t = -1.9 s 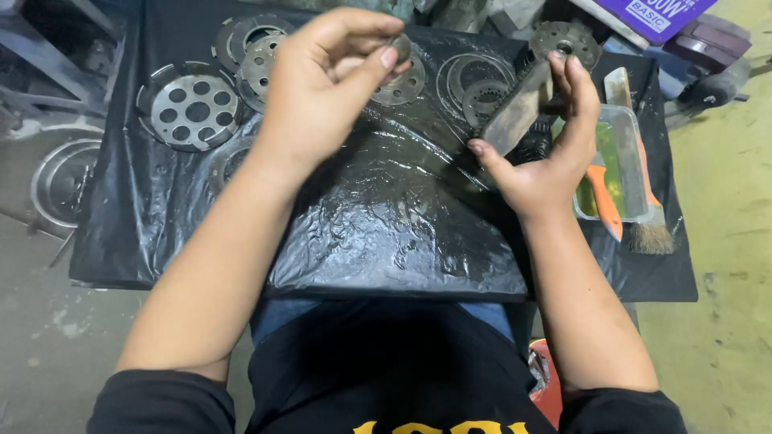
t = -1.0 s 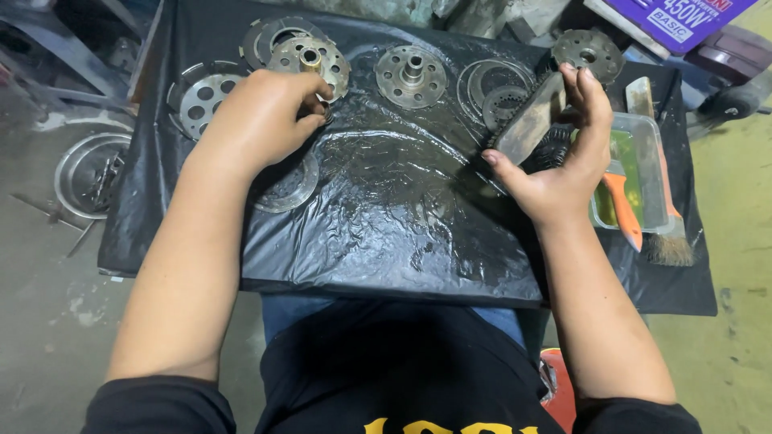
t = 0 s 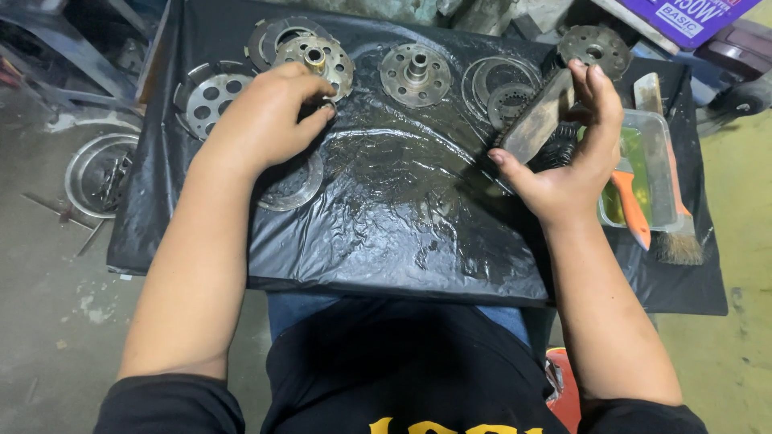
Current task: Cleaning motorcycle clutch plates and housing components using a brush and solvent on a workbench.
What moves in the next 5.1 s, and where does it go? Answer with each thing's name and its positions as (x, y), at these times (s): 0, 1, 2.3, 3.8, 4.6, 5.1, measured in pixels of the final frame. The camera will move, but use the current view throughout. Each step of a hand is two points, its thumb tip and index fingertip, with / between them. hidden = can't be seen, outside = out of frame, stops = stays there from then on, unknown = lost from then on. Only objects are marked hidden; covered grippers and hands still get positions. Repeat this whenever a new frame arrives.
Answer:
wooden block wire brush: (536, 118) (644, 109) (509, 135) (471, 172) (497, 145) (477, 156)
small ring-shaped metal nut: hidden hidden (468, 117) (458, 130) (458, 111) (461, 124)
left hand: (331, 111)/(331, 91) (517, 164)/(520, 156) (468, 121)/(476, 89) (459, 135)/(469, 92) (458, 125)/(458, 94) (462, 133)/(466, 104)
right hand: (496, 149)/(593, 72) (673, 156)/(691, 69) (469, 186)/(537, 97) (439, 220)/(477, 139) (456, 189)/(520, 105) (441, 199)/(490, 118)

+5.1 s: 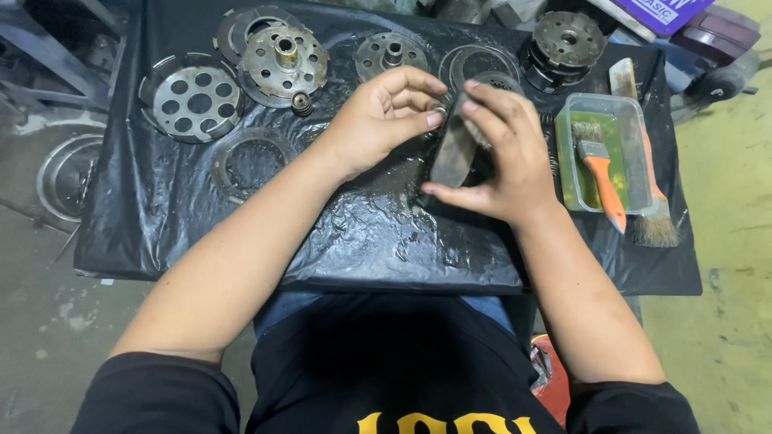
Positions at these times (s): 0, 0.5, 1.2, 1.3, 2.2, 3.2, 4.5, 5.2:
wooden block wire brush: (454, 145) (449, 158) (484, 123) (463, 139) (461, 149) (490, 120) (465, 138) (466, 146)
left hand: (439, 122)/(442, 93) (437, 114)/(429, 91) (437, 116)/(433, 94) (436, 117)/(432, 95) (440, 136)/(446, 109) (446, 135)/(439, 120) (439, 145)/(443, 130) (443, 141)/(438, 128)
right hand: (420, 189)/(464, 105) (417, 204)/(455, 126) (447, 161)/(517, 76) (431, 189)/(487, 97) (437, 186)/(465, 102) (473, 136)/(513, 70) (439, 178)/(479, 90) (451, 187)/(477, 94)

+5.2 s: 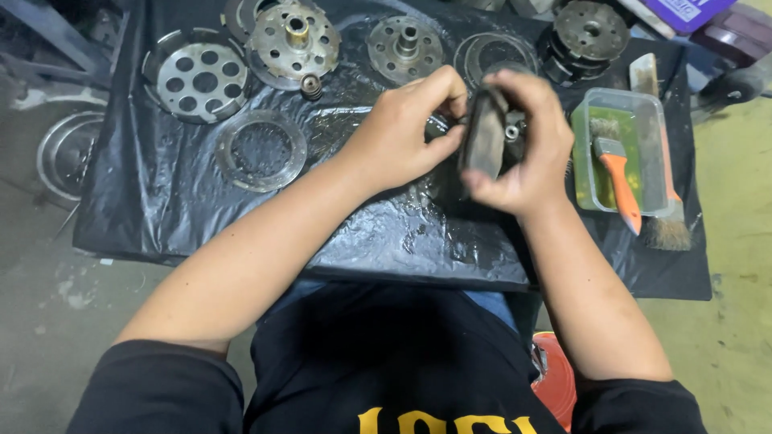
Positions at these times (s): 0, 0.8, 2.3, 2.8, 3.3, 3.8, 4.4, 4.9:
wooden block wire brush: (484, 135) (488, 123) (480, 137) (495, 116) (515, 99) (516, 97) (510, 112) (491, 118)
small ring-shaped metal nut: hidden (464, 110) (462, 113) (467, 108) (462, 104) (470, 105) (457, 87) (465, 101)
left hand: (458, 130)/(455, 115) (461, 118)/(455, 104) (459, 120)/(453, 107) (464, 117)/(455, 104) (462, 112)/(454, 102) (469, 113)/(458, 100) (457, 97)/(468, 63) (464, 112)/(462, 74)
right hand: (466, 178)/(498, 81) (469, 160)/(509, 69) (455, 174)/(491, 84) (474, 151)/(511, 68) (511, 129)/(548, 49) (514, 123)/(519, 64) (556, 143)/(505, 84) (480, 155)/(498, 82)

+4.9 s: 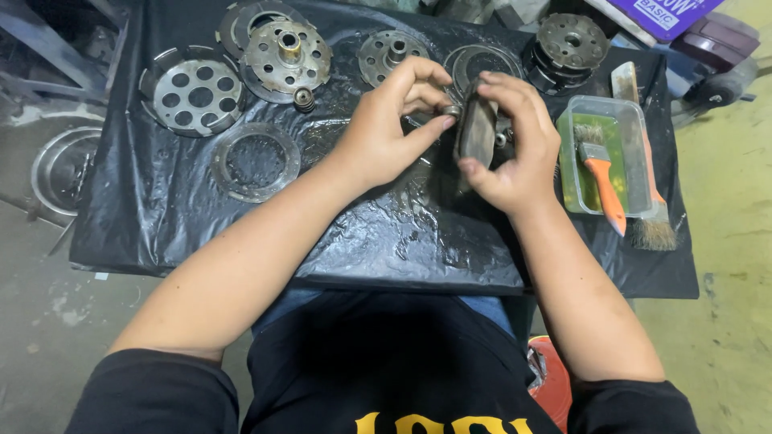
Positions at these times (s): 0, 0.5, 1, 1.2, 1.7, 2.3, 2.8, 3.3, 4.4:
wooden block wire brush: (475, 127) (460, 151) (476, 134) (464, 149) (476, 132) (479, 128) (468, 148) (484, 126) (469, 141)
small ring-shaped metal nut: (451, 111) (451, 115) (452, 118) (451, 117) (451, 113) (454, 119) (449, 116) (456, 127) (447, 129)
left hand: (451, 121)/(447, 85) (442, 125)/(451, 90) (451, 127)/(453, 100) (440, 125)/(453, 97) (452, 124)/(446, 90) (454, 128)/(450, 96) (448, 125)/(450, 94) (458, 135)/(457, 112) (446, 132)/(443, 129)
right hand: (465, 162)/(481, 92) (436, 192)/(460, 115) (455, 155)/(473, 96) (447, 181)/(458, 112) (458, 151)/(477, 92) (456, 168)/(478, 97) (438, 194)/(461, 122) (461, 157)/(482, 96) (441, 179)/(464, 110)

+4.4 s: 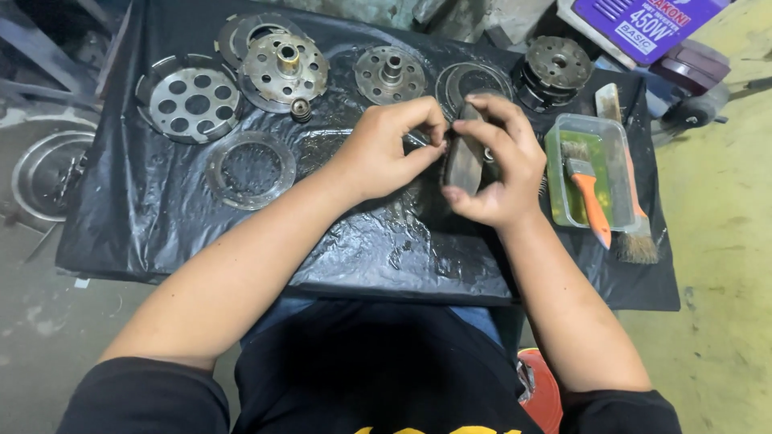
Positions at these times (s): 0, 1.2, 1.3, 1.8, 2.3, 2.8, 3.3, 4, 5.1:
wooden block wire brush: (463, 154) (477, 135) (478, 134) (472, 141) (458, 162) (474, 144) (460, 158) (461, 160) (472, 151)
small ring-shaped metal nut: (443, 142) (442, 122) (443, 120) (441, 123) (441, 132) (449, 136) (443, 129) (445, 133) (452, 133)
left hand: (441, 145)/(439, 143) (444, 128)/(448, 112) (443, 132)/(453, 89) (444, 132)/(444, 116) (439, 140)/(447, 122) (446, 144)/(451, 124) (442, 137)/(445, 118) (445, 142)/(448, 123) (449, 143)/(453, 121)
right hand: (436, 190)/(459, 125) (476, 166)/(480, 111) (477, 165)/(479, 110) (466, 171)/(471, 115) (431, 206)/(453, 135) (452, 176)/(473, 114) (432, 196)/(455, 131) (429, 201)/(455, 130) (446, 191)/(471, 120)

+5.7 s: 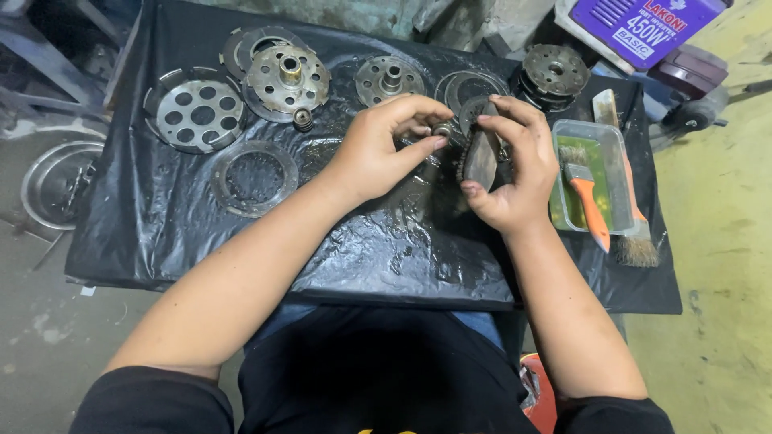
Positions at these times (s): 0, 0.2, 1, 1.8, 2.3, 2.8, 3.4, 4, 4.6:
wooden block wire brush: (480, 152) (474, 155) (464, 163) (472, 158) (475, 158) (477, 154) (474, 152) (477, 144) (461, 164)
small ring-shaped metal nut: (440, 130) (441, 128) (444, 139) (446, 151) (448, 148) (450, 142) (450, 145) (450, 139) (445, 134)
left hand: (443, 138)/(451, 113) (437, 137)/(448, 113) (442, 147)/(449, 120) (448, 155)/(453, 134) (450, 155)/(454, 131) (446, 151)/(450, 124) (450, 151)/(455, 125) (451, 143)/(454, 117) (444, 139)/(449, 114)
right hand: (459, 187)/(484, 119) (453, 190)/(476, 122) (441, 206)/(460, 134) (449, 200)/(469, 128) (451, 199)/(473, 126) (448, 192)/(478, 122) (446, 193)/(475, 123) (468, 170)/(482, 115) (440, 204)/(461, 132)

